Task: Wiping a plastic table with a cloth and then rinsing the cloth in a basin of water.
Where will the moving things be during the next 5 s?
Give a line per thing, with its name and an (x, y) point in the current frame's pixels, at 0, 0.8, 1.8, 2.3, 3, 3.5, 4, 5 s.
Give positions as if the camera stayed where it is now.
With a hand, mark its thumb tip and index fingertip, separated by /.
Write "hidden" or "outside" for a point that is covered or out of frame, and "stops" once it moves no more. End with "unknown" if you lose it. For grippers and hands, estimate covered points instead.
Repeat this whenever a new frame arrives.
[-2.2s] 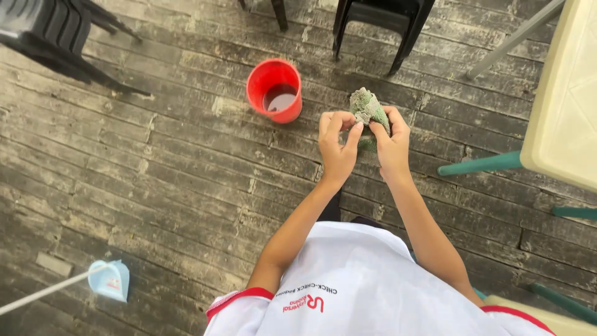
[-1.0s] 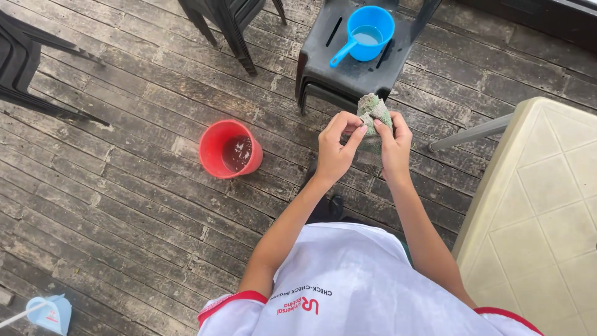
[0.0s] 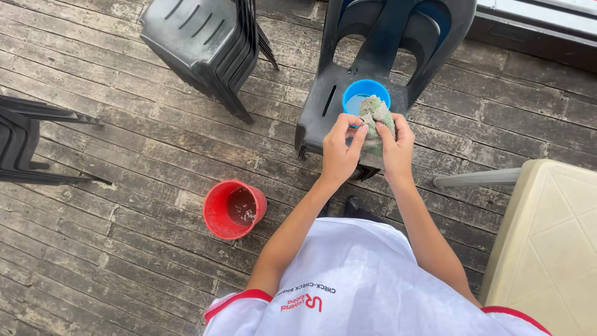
green and grey cloth: (375, 118) (388, 110) (376, 111) (376, 114) (395, 62) (393, 79) (387, 81) (377, 74)
left hand: (363, 126)/(359, 124) (381, 116)/(375, 115) (368, 122)/(373, 110) (372, 113)/(376, 102) (398, 56)/(397, 47) (396, 58)/(394, 51) (381, 54)/(379, 53) (374, 83)/(371, 84)
right hand: (379, 123)/(379, 119) (392, 116)/(391, 111) (382, 115)/(381, 111) (387, 112)/(380, 111) (403, 69)/(416, 52) (401, 78)/(409, 69) (410, 74)/(410, 74) (390, 67)/(394, 67)

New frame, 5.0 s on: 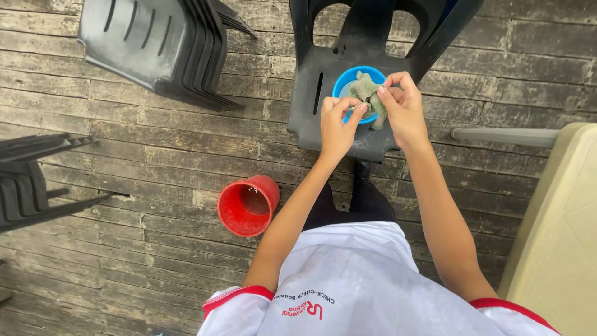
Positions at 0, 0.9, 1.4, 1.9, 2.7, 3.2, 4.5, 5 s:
green and grey cloth: (366, 96) (361, 116) (363, 90) (362, 98) (362, 110) (360, 100) (359, 98) (366, 91)
left hand: (364, 107)/(360, 107) (359, 97)/(358, 93) (342, 95)/(340, 86) (360, 108)/(359, 107) (360, 94)/(367, 102) (353, 91)/(362, 104) (354, 83)/(361, 94) (371, 98)/(369, 92)
right hand: (381, 88)/(386, 86) (366, 100)/(368, 97) (379, 83)/(385, 82) (368, 110)/(369, 110) (369, 70)/(371, 85) (368, 70)/(375, 81) (367, 68)/(370, 82) (360, 111)/(363, 92)

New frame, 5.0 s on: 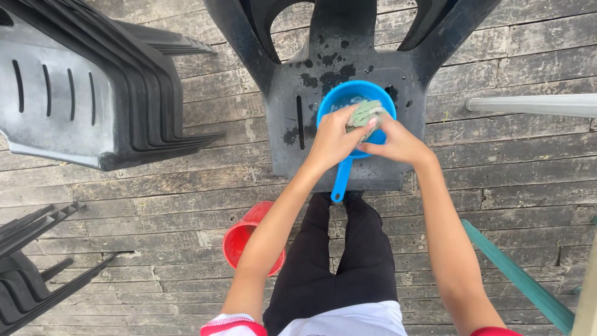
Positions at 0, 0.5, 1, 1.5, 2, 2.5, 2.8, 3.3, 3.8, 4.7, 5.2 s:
green and grey cloth: (364, 115) (359, 117) (360, 108) (354, 122) (359, 118) (366, 113) (373, 93) (364, 98) (359, 107) (350, 103) (340, 103)
left hand: (374, 125)/(369, 114) (355, 118)/(347, 108) (355, 111)/(350, 107) (340, 100)/(353, 98) (352, 129)/(352, 103) (371, 138)/(370, 115) (362, 130)/(366, 100) (345, 112)/(345, 106) (343, 93)/(360, 92) (348, 114)/(345, 113) (324, 91)/(339, 92)
right hand: (362, 143)/(361, 116) (363, 115)/(367, 106) (366, 113)/(370, 111) (346, 86)/(358, 97) (354, 122)/(353, 109) (375, 116)/(366, 103) (392, 93)/(391, 85) (374, 95)/(384, 82) (351, 67)/(358, 73) (356, 111)/(362, 106) (335, 81)/(352, 93)

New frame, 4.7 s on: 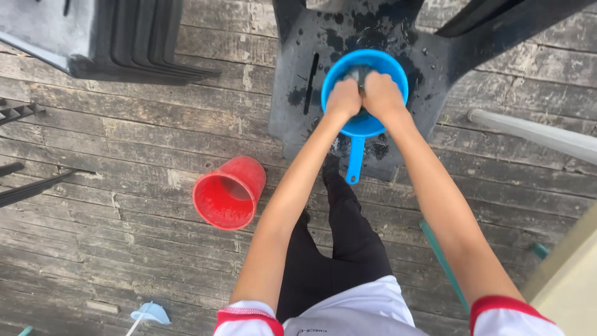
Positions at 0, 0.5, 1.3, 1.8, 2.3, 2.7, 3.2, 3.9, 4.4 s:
green and grey cloth: (360, 78) (354, 78) (370, 83) (380, 87) (367, 103) (369, 98) (372, 92) (377, 92) (382, 91)
left hand: (355, 90)/(351, 88) (340, 59)/(355, 64) (362, 78)/(356, 80) (352, 60)/(366, 76) (360, 94)/(358, 110) (356, 100)/(357, 99) (354, 64)/(375, 76) (360, 101)/(349, 80) (386, 115)/(388, 74)
right hand: (364, 90)/(372, 86) (357, 52)/(370, 71) (363, 89)/(365, 83) (416, 73)/(410, 84) (358, 76)/(377, 83) (367, 87)/(368, 82) (377, 77)/(379, 91) (358, 90)/(360, 75) (395, 94)/(384, 84)

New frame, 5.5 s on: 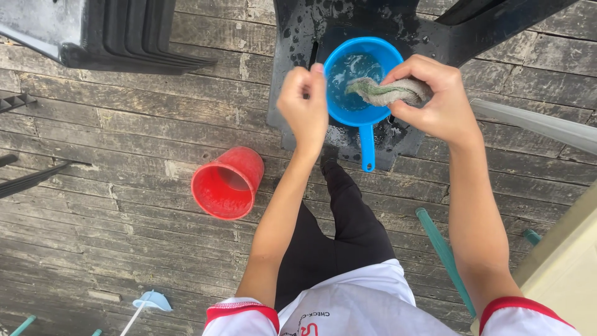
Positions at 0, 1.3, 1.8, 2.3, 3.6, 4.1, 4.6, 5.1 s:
green and grey cloth: (390, 91) (355, 87) (348, 104) (366, 65) (367, 86) (368, 80) (366, 83) (364, 87)
left hand: (319, 69)/(315, 86) (347, 78)/(366, 54) (360, 119)/(361, 72) (352, 44)/(366, 48) (363, 59)/(369, 72) (364, 62)/(358, 72) (359, 95)/(359, 72) (359, 99)/(361, 88)
right hand: (395, 102)/(389, 84) (359, 156)/(354, 138) (374, 109)/(362, 78) (372, 94)/(378, 50) (366, 110)/(365, 51) (370, 90)/(374, 64) (367, 90)/(367, 76) (372, 99)/(372, 77)

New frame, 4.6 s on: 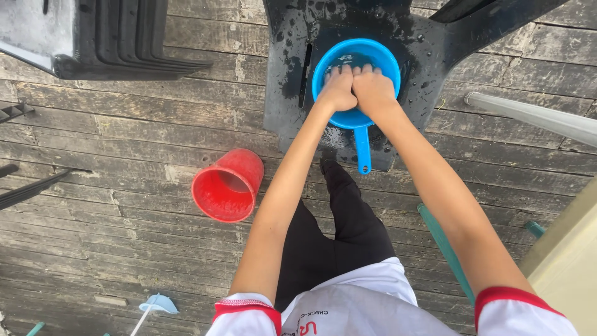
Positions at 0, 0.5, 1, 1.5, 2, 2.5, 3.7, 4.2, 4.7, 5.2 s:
green and grey cloth: (356, 83) (354, 86) (354, 76) (352, 75) (363, 91) (414, 315) outside outside outside outside
left hand: (351, 94)/(350, 70) (350, 99)/(351, 87) (347, 90)/(347, 75) (337, 54)/(356, 62) (352, 57)/(378, 68) (432, 269)/(437, 287) outside outside outside outside
right hand: (358, 89)/(358, 74) (362, 99)/(361, 77) (353, 86)/(363, 72) (365, 59)/(356, 69) (366, 96)/(385, 75) (396, 333)/outside outside outside outside outside

